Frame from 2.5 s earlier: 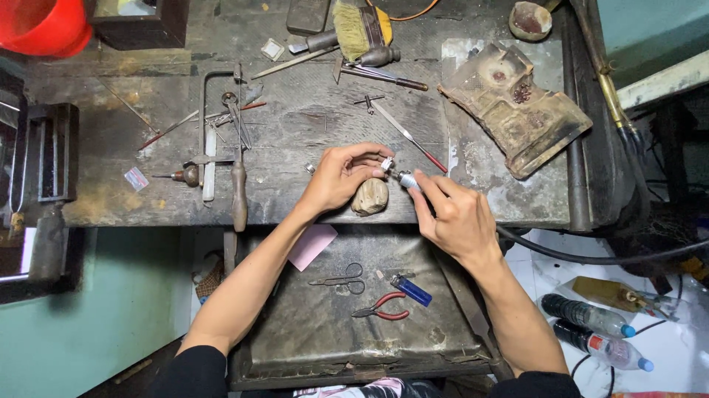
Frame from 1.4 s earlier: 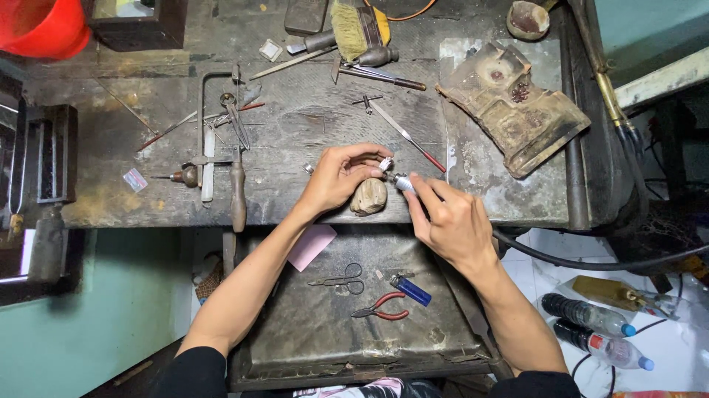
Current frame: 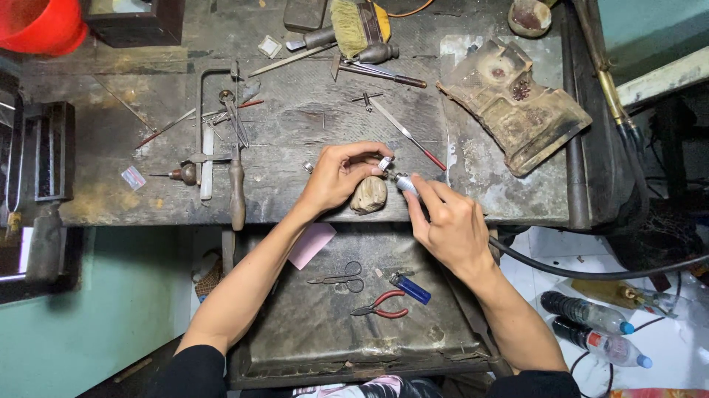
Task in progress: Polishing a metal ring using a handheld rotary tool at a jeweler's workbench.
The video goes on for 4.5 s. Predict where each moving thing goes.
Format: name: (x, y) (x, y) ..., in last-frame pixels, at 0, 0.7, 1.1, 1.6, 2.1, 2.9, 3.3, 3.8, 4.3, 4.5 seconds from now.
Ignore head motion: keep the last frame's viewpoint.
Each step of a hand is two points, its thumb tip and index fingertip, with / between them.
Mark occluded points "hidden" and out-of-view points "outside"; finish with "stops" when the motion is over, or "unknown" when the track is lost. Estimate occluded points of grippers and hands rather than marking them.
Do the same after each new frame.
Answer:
left hand: (383, 170)/(390, 150) (384, 169)/(390, 147) (383, 168)/(389, 148) (384, 169)/(389, 148) (378, 161)/(383, 136) (382, 168)/(384, 144) (383, 170)/(387, 148) stops

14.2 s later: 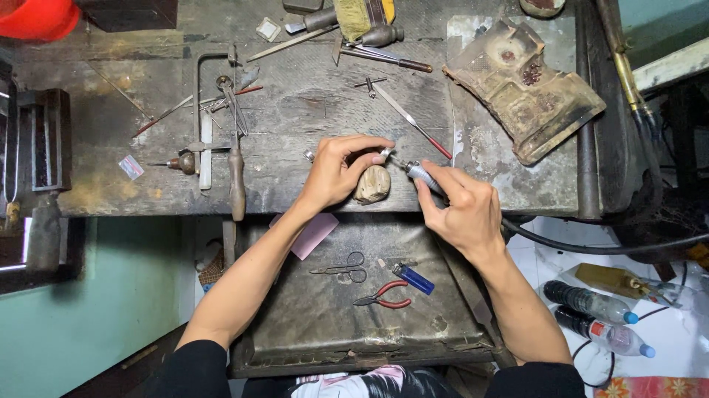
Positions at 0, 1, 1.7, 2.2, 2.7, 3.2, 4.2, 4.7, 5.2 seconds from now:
left hand: (385, 156)/(392, 145) (385, 156)/(392, 146) (384, 155)/(393, 147) (382, 156)/(371, 148) (385, 158)/(388, 139) (384, 160)/(389, 144) stops

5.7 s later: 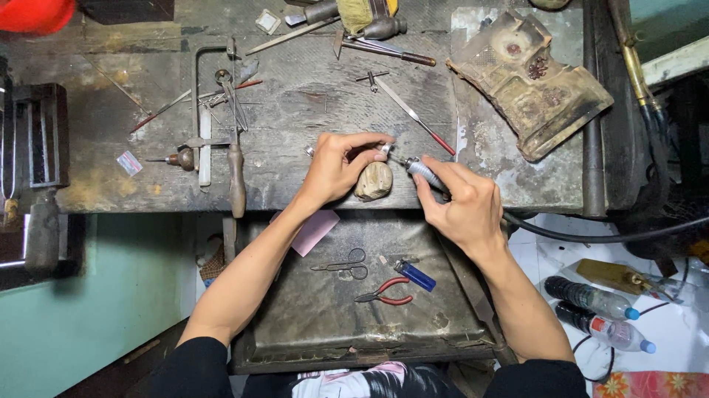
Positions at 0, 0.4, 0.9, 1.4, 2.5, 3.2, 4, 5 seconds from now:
left hand: (383, 156)/(389, 142) (382, 156)/(390, 141) (385, 152)/(391, 137) (380, 149)/(381, 128) (380, 152)/(381, 127) (380, 155)/(385, 135) stops

